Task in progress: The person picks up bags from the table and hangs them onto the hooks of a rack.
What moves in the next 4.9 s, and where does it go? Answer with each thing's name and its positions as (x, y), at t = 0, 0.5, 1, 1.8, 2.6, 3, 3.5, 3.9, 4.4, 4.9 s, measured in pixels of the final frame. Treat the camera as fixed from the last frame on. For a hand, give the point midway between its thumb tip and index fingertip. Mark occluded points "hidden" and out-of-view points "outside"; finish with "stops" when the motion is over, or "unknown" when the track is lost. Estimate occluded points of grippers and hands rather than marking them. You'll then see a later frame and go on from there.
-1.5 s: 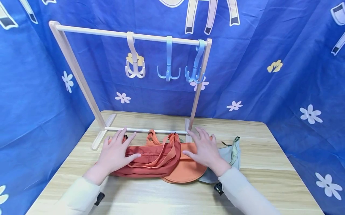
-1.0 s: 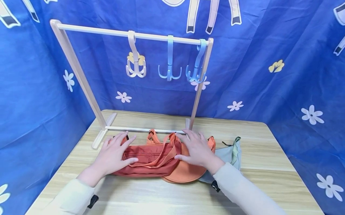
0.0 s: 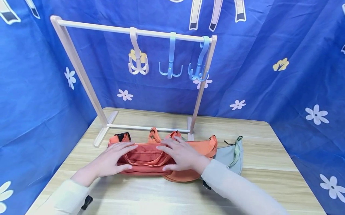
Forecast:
dark red waist bag: (144, 158) (144, 158) (144, 158) (143, 159) (142, 159) (141, 159) (141, 159) (139, 160) (137, 155) (132, 141)
left hand: (125, 157) (124, 159) (123, 160) (119, 159) (115, 144) (115, 132) (116, 118) (112, 106) (108, 94) (104, 80)
right hand: (150, 159) (145, 163) (142, 164) (141, 158) (139, 142) (139, 130) (139, 117) (136, 105) (130, 94) (128, 81)

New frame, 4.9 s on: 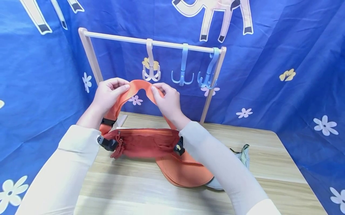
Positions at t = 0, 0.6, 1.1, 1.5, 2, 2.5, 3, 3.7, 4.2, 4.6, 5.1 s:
dark red waist bag: (144, 142) (145, 132) (145, 129) (145, 129) (143, 132) (144, 133) (149, 133) stops
left hand: (121, 85) (122, 69) (123, 64) (124, 69) (124, 75) (122, 81) (120, 89) (134, 106) (145, 123) (154, 134) (168, 150)
right hand: (142, 86) (141, 71) (142, 67) (143, 72) (143, 76) (141, 82) (152, 89) (158, 106) (165, 118) (174, 130) (184, 140)

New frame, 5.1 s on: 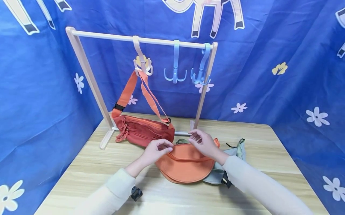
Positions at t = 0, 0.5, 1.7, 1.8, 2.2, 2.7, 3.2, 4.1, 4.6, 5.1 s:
orange crescent bag: (185, 163) (185, 163) (185, 163) (185, 163) (186, 163) (186, 163) (188, 164) (199, 168) (206, 173) (212, 173)
left hand: (164, 148) (174, 154) (178, 158) (178, 159) (177, 161) (180, 163) (184, 156) (192, 143) (197, 136) (204, 129)
right hand: (179, 138) (186, 145) (191, 157) (191, 158) (191, 160) (195, 159) (199, 152) (205, 139) (210, 132) (216, 124)

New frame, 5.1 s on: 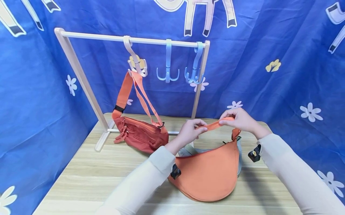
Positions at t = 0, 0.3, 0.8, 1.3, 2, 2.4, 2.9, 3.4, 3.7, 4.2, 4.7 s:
orange crescent bag: (206, 173) (209, 170) (213, 167) (213, 162) (193, 136) (185, 142) (173, 130) (171, 132) (167, 130) (166, 131) (165, 132)
left hand: (199, 128) (203, 124) (205, 113) (201, 104) (187, 87) (173, 79) (160, 69) (152, 65) (150, 66) (150, 67) (149, 72)
right hand: (211, 122) (215, 117) (219, 107) (216, 98) (202, 81) (190, 76) (175, 66) (168, 62) (165, 65) (164, 67) (163, 73)

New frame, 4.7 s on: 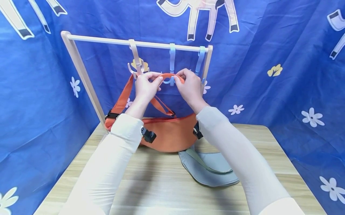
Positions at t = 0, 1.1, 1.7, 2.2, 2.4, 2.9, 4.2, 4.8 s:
left hand: (153, 74) (146, 84) (156, 99) (169, 116) (175, 123) (190, 141) (209, 162) (205, 165)
right hand: (166, 76) (171, 87) (184, 97) (197, 108) (201, 115) (208, 133) (216, 158) (215, 164)

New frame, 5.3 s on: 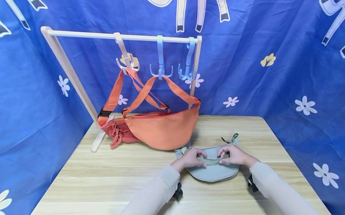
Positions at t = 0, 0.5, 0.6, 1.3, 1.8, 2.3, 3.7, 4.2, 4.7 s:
gray-green crescent bag: (212, 164) (214, 166) (214, 166) (217, 167) (223, 170) (229, 172) (232, 165) (222, 147) (210, 139)
left hand: (198, 162) (200, 161) (200, 161) (208, 150) (213, 140) (217, 135) (228, 108) (213, 93) (195, 79)
right hand: (210, 160) (214, 159) (215, 158) (222, 145) (226, 135) (230, 126) (237, 95) (227, 83) (210, 72)

